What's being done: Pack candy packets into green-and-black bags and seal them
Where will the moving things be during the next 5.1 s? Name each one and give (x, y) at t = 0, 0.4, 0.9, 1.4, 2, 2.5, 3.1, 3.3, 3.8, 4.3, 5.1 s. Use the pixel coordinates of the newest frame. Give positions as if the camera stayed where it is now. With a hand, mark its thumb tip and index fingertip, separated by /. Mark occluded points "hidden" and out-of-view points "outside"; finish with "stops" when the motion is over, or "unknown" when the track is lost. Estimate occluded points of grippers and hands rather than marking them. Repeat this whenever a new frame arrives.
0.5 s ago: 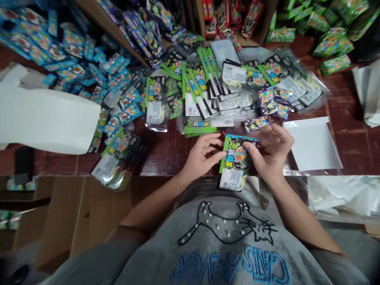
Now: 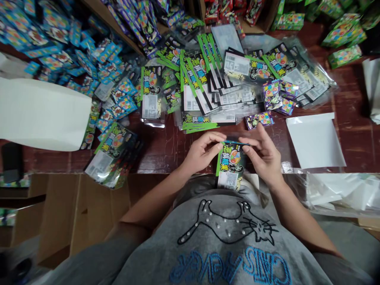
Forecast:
filled green-and-black candy bag: (230, 165) (233, 166) (237, 167) (235, 168) (94, 154) (92, 157) stops
empty green-and-black bag: (152, 95) (152, 95) (152, 95) (152, 95) (152, 95) (160, 112) (178, 157) (187, 154) (204, 150) (212, 142) (207, 138)
left hand: (222, 146)/(222, 145) (231, 146)/(229, 146) (236, 153)/(234, 151) (236, 150)/(235, 150) (89, 127)/(86, 122) (142, 112)/(139, 102) (168, 163)/(171, 161) (182, 160)/(186, 147) (204, 152)/(209, 150) (214, 136)/(212, 141) (124, 74)/(109, 80)
right hand: (244, 149)/(259, 121) (247, 150)/(261, 119) (262, 152)/(269, 122) (244, 150)/(246, 141) (161, 132)/(155, 103) (167, 142)/(166, 129) (208, 183)/(189, 182) (200, 191)/(181, 170) (210, 141)/(217, 134) unknown

